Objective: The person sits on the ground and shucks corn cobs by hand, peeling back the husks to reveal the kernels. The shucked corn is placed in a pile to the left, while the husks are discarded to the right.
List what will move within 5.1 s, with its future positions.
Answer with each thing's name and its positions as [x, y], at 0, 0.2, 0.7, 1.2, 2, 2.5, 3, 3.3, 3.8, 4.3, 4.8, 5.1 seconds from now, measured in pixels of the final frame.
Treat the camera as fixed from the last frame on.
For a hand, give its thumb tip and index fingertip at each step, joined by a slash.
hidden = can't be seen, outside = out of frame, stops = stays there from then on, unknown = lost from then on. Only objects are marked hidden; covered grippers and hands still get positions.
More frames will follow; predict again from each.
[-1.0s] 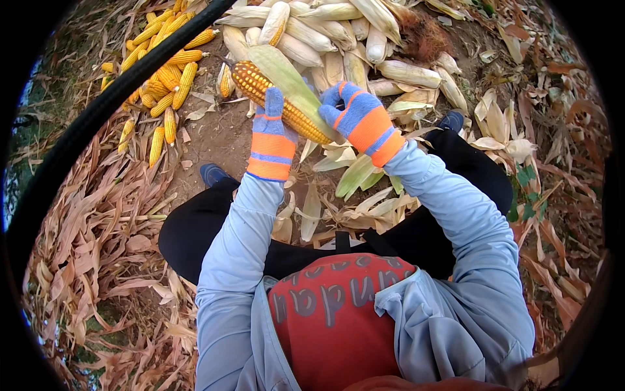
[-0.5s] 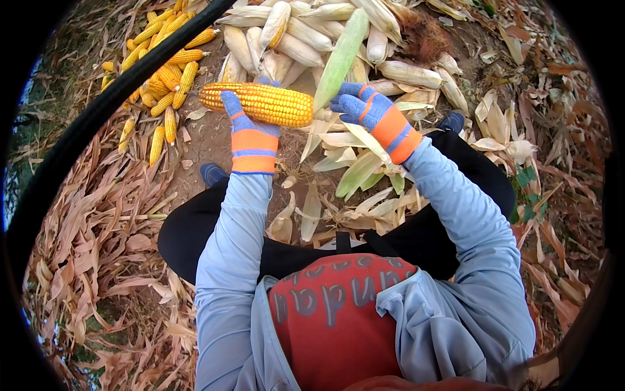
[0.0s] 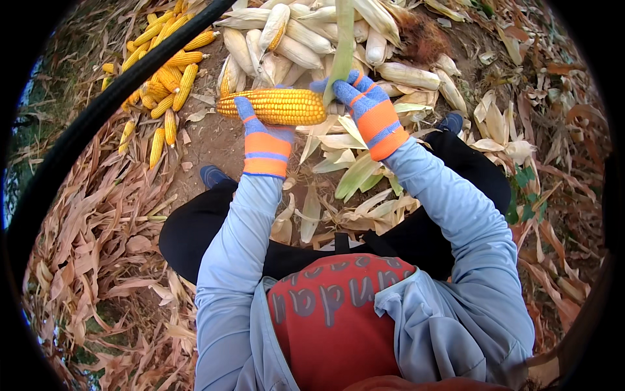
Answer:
yellow corn cob: [273, 107] [276, 112] [266, 112] [298, 95] [298, 132] [296, 118] [296, 128] [300, 135] [314, 142] [321, 106] [311, 125] [310, 118]
pale green husk leaf: [343, 41] [329, 35] [327, 62] [333, 83] [343, 125] stops
tuft of brown corn silk: hidden hidden hidden hidden hidden hidden hidden hidden [236, 126] [289, 152] [289, 141] [290, 139]
left hand: [237, 101]/[272, 89] [234, 103]/[274, 88] [219, 97]/[266, 89] [238, 94]/[285, 68] [260, 90]/[272, 83] [250, 86]/[269, 79] [235, 85]/[268, 84] [226, 89]/[265, 90] [179, 97]/[203, 102] [258, 84]/[277, 97] [263, 87]/[281, 87] [264, 89]/[272, 95]
right hand: [336, 87]/[327, 83] [336, 88]/[326, 85] [357, 92]/[354, 89] [319, 134]/[320, 121] [331, 153]/[312, 151] [317, 154]/[315, 128] [326, 163]/[323, 143] [332, 163]/[325, 149] [349, 170]/[342, 147] [340, 146]/[348, 114] [335, 153]/[318, 140] [325, 151]/[319, 133]

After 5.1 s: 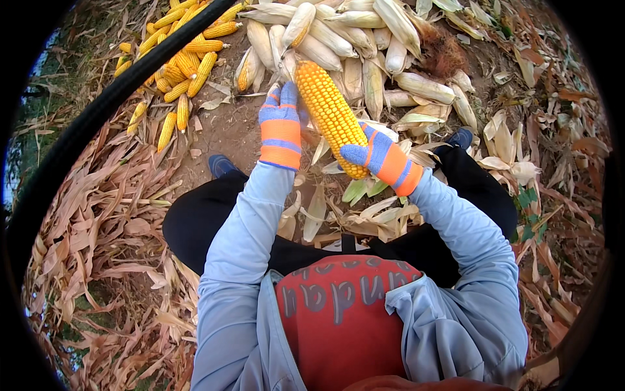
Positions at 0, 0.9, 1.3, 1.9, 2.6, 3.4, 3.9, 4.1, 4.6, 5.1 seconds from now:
yellow corn cob: [332, 117] [370, 105] [352, 122] hidden hidden hidden hidden hidden hidden hidden
tuft of brown corn silk: [308, 135] [264, 129] [275, 145] [299, 109] [330, 104] [450, 36] [442, 48] stops
left hand: [289, 83]/[296, 90] [241, 66]/[255, 78] [263, 72]/[273, 87] [278, 67]/[300, 76] [297, 67]/[342, 75] [278, 78]/[288, 76] [299, 90]/[307, 89] [304, 91]/[311, 89] [308, 92]/[314, 89] [317, 93]/[323, 90]
right hand: [344, 150]/[339, 133] [366, 123]/[368, 120] [354, 130]/[357, 131] [330, 25]/[322, 30] [327, 113]/[336, 96] [465, 14]/[456, 17] [446, 69]/[443, 70] [436, 63]/[441, 53] [382, 97]/[377, 70] [373, 174]/[368, 169]

